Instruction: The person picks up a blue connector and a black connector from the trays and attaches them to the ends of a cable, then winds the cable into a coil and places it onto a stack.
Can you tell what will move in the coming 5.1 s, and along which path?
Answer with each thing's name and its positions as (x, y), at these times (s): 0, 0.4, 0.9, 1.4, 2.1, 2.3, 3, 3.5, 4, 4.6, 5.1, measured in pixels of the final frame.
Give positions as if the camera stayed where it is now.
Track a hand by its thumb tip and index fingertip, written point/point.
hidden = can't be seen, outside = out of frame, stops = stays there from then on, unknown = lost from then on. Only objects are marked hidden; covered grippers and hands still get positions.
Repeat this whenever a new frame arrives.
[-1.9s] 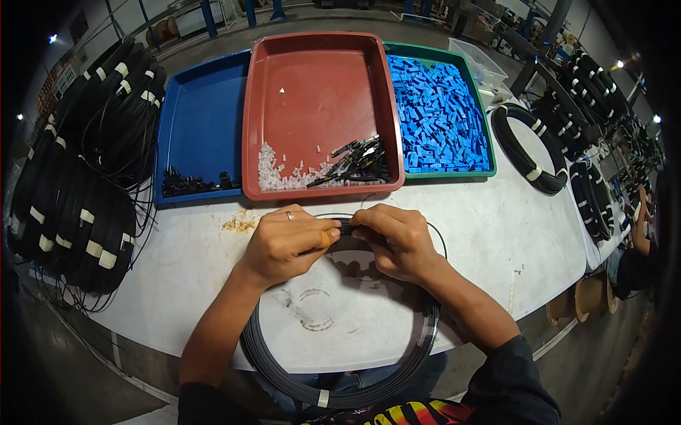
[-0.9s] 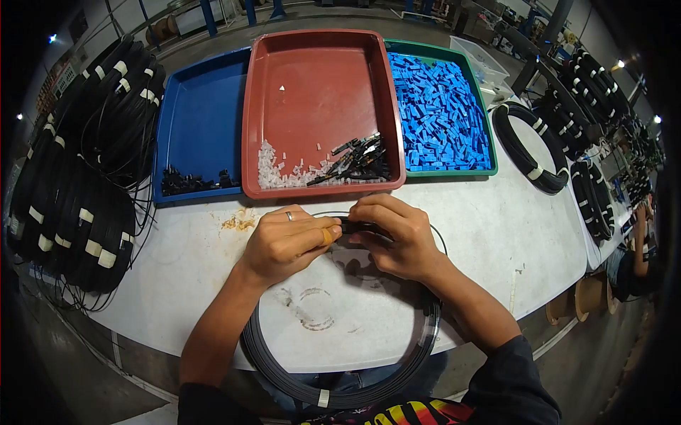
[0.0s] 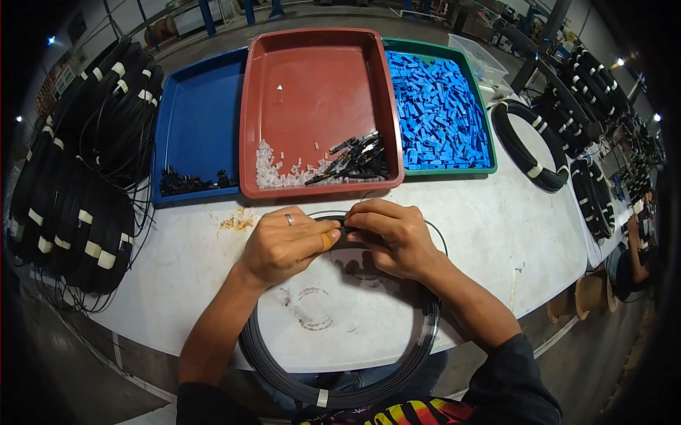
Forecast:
coiled black cable: (339, 312) (340, 312) (339, 313) (339, 312) (339, 313) (339, 312) (339, 312) (333, 309) (324, 288) stops
black connector body: (344, 228) (344, 228) (341, 223) (334, 223) (343, 222) (332, 226) (328, 230) (331, 229) (335, 241) stops
left hand: (334, 237)/(334, 237) (333, 238)/(333, 238) (331, 232)/(329, 205) (329, 230)/(320, 196) (329, 232)/(319, 198) (329, 231)/(321, 202) (328, 236)/(321, 207) (275, 165)/(271, 146) (282, 163)/(279, 157) (296, 157)/(301, 149) (300, 163)/(297, 157)
right hand: (354, 237)/(350, 222) (353, 237)/(351, 223) (365, 231)/(354, 216) (368, 242)/(341, 220) (365, 235)/(341, 210) (370, 241)/(339, 219) (364, 245)/(337, 224) (362, 241)/(343, 222) (366, 251)/(342, 228) stops

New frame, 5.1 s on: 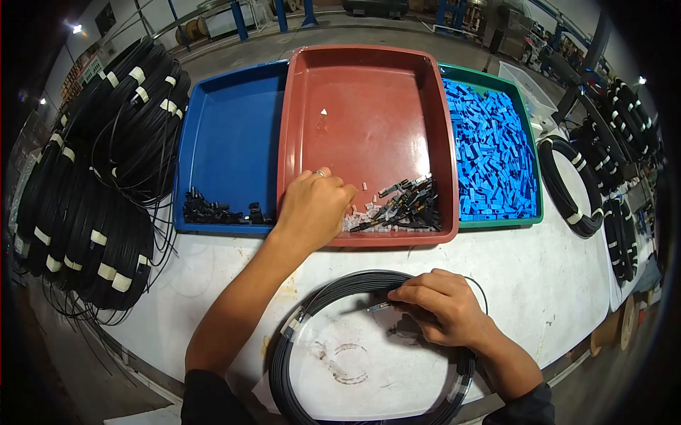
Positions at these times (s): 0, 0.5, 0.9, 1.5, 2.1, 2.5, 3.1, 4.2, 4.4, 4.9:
coiled black cable: (370, 353) (381, 378) (381, 382) (374, 378) (379, 378) (379, 377) (378, 377) (377, 376) (382, 375) (396, 373)
black connector body: (382, 306) (399, 284) (396, 284) (390, 288) (389, 300) (385, 306) (389, 313) (386, 314) (390, 313) (375, 318)
small clear plastic cap: hidden (364, 244) (373, 282) (375, 292) (374, 300) (369, 306) (373, 317) (373, 320) hidden hidden
left hand: (346, 206)/(343, 198) (354, 245)/(354, 237) (364, 286)/(364, 270) (371, 297)/(370, 275) (367, 300)/(362, 283) (354, 295)/(361, 284) (362, 306)/(379, 287) (366, 314)/(373, 312) (364, 314)/(374, 311) (381, 356)/(370, 273)
right hand: (410, 314)/(394, 296) (416, 289)/(416, 279) (415, 289)/(415, 279) (413, 292)/(408, 283) (406, 306)/(405, 296) (405, 311)/(403, 301) (408, 314)/(399, 305) (410, 313)/(398, 303) (405, 317)/(396, 305) (397, 323)/(387, 306)

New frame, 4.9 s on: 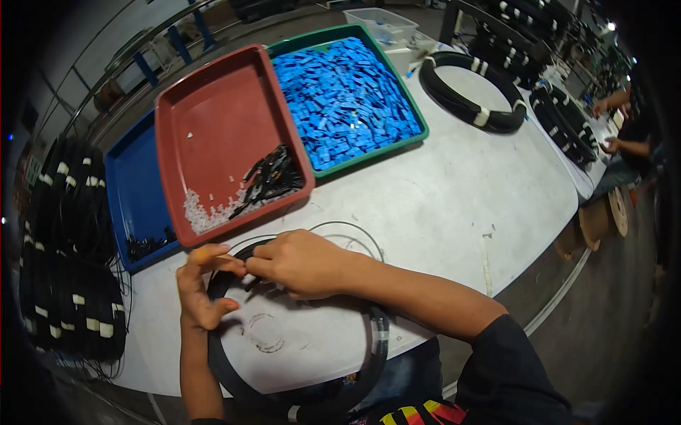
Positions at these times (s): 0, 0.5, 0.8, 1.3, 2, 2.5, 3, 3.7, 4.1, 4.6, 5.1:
coiled black cable: (298, 331) (299, 314) (298, 298) (298, 295) (285, 336) (268, 337) stops
black connector body: (253, 284) (252, 282) (251, 282) (251, 281) (248, 279) (243, 250) (248, 252) (247, 253) (246, 252) (253, 236) (251, 244)
blue connector housing: hidden hidden hidden hidden (246, 181) (219, 251) (226, 258) (226, 255) (224, 254) (220, 255) (229, 258)
left hand: (243, 311)/(223, 245) (289, 179)/(293, 151) (327, 114)/(343, 110) (343, 111)/(352, 108) (250, 190)/(241, 168) (227, 258)/(220, 242) (234, 263)/(226, 248) (236, 262)/(220, 239) (235, 261)/(217, 245) (229, 260)/(217, 250) (238, 264)/(224, 253)
right hand: (280, 284)/(260, 270) (277, 279)/(262, 267) (274, 279)/(265, 268) (276, 279)/(266, 268) (267, 275)/(258, 263) (269, 253)/(247, 247) (283, 268)/(243, 253) (274, 264)/(241, 254) (276, 259)/(247, 253) (268, 240)/(256, 227) (269, 242)/(258, 236)

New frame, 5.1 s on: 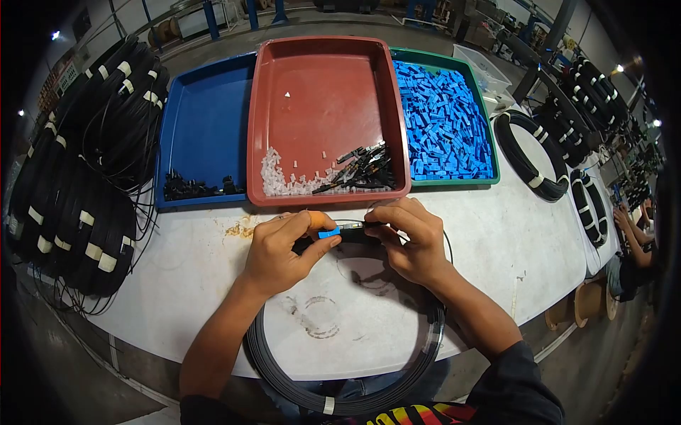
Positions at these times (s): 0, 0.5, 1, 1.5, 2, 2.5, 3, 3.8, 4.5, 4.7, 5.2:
black connector body: (356, 225) (354, 233) (356, 236) (352, 236) (348, 237) (348, 241) stops
blue connector housing: (329, 233) (332, 236) (339, 240) (334, 243) (329, 242) (329, 245) stops
left hand: (337, 241)/(328, 226) (339, 247)/(332, 232) (340, 252)/(340, 235) (333, 249)/(337, 228) (328, 251)/(329, 225) (333, 252)/(331, 221) (333, 256)/(332, 228) (335, 257)/(337, 213) (337, 258)/(338, 205) (335, 256)/(327, 205) (334, 256)/(329, 211)
right hand: (373, 229)/(372, 220) (372, 237)/(368, 224) (357, 245)/(366, 229) (368, 235)/(370, 224) (366, 242)/(361, 229) (369, 247)/(361, 233) (373, 252)/(360, 235) stops

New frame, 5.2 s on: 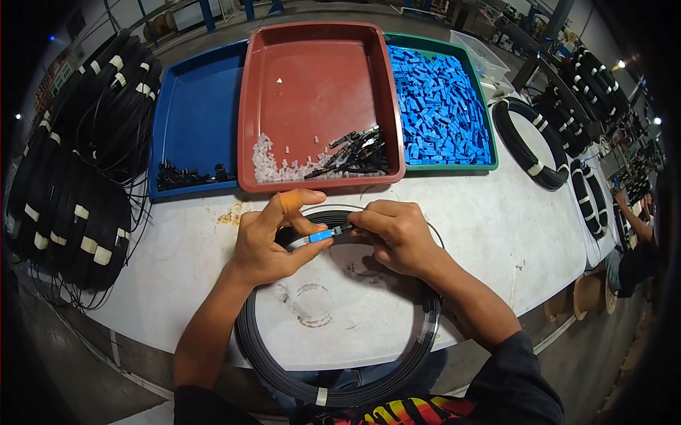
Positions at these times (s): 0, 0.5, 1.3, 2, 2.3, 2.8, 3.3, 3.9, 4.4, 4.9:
left hand: (324, 242)/(318, 195) (321, 243)/(308, 200) (324, 238)/(319, 218) (331, 244)/(324, 238) (335, 250)/(327, 247) (333, 249)/(331, 243) stops
right hand: (369, 241)/(351, 222) (369, 238)/(351, 221) (363, 237)/(350, 220) (361, 236)/(355, 228) (357, 238)/(351, 224) (354, 242)/(349, 227) (360, 241)/(350, 229) (358, 242)/(348, 229) (354, 246)/(346, 231) (352, 243)/(347, 230)

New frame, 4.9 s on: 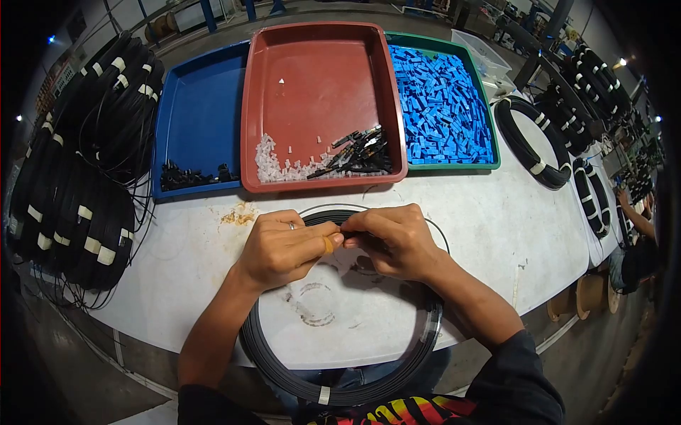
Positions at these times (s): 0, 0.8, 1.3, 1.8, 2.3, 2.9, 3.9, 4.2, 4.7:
right hand: (355, 242)/(349, 229) (359, 242)/(351, 228) (357, 242)/(349, 228) (357, 247)/(350, 231) (354, 243)/(350, 230) (355, 242)/(350, 227) (363, 245)/(357, 237) (367, 242)/(361, 232) (367, 242)/(361, 240)

